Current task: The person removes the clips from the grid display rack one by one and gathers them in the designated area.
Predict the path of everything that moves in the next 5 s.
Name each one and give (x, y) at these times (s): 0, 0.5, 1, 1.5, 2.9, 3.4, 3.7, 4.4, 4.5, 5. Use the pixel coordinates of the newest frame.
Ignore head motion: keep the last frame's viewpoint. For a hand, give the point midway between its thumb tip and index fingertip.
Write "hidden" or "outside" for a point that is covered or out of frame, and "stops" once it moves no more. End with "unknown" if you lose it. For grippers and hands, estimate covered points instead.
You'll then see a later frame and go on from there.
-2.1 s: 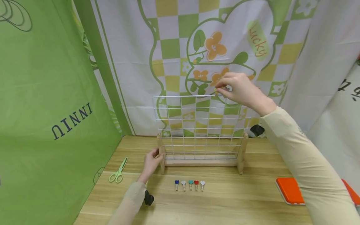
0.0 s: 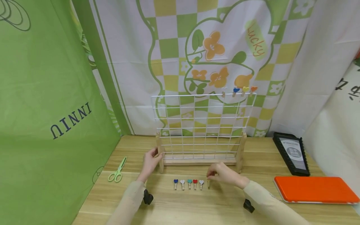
white heart clip: (224, 92) (224, 92) (224, 92) (224, 92) (224, 92) (225, 93) (226, 104) (213, 159) (213, 165) (213, 181)
right hand: (210, 177) (208, 179) (208, 179) (215, 149) (227, 90) (228, 91) (229, 105) (216, 157) (215, 162) (214, 176)

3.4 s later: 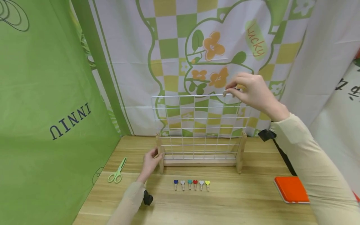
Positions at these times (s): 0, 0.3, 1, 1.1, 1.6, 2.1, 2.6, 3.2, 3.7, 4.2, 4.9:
white heart clip: (225, 93) (226, 105) (214, 159) (213, 165) (213, 181) (213, 184) stops
right hand: (229, 91) (229, 105) (216, 157) (215, 163) (214, 177) (214, 179) (213, 179) (223, 143) (240, 91) stops

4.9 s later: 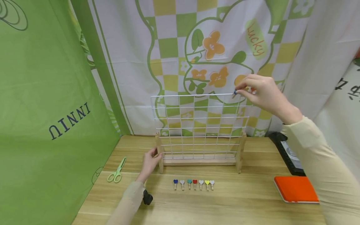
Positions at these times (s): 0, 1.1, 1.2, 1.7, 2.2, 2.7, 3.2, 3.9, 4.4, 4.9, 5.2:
blue heart clip: (235, 94) (220, 165) (219, 170) (218, 183) stops
yellow heart clip: (245, 90) (245, 90) (245, 90) (245, 90) (245, 90) (245, 90) (245, 90) (244, 90) (243, 92) (243, 92) (240, 107)
right hand: (239, 92) (221, 162) (221, 167) (219, 179) (218, 180) (219, 173) (232, 128) (246, 89) (246, 90) (248, 91) (243, 108)

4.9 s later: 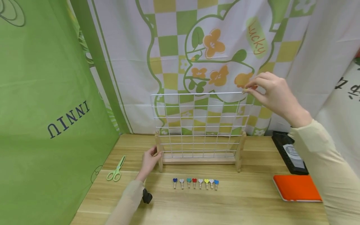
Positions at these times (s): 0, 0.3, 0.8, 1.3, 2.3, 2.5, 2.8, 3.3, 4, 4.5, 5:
yellow heart clip: (244, 91) (240, 106) (227, 152) (222, 178) (221, 185) stops
right hand: (249, 90) (243, 107) (229, 151) (224, 174) (221, 180) (221, 180) (222, 180) (230, 151) (260, 91) (255, 87) (257, 88)

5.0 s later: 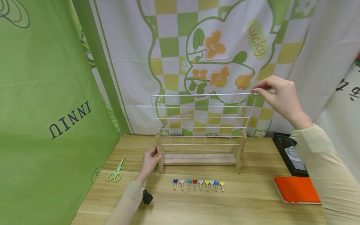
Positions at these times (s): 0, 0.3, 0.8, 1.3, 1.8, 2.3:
orange heart clip: (253, 92) (252, 94) (248, 123) (235, 154) (231, 181) (228, 185)
right hand: (257, 89) (257, 92) (250, 122) (237, 151) (232, 175) (229, 180)

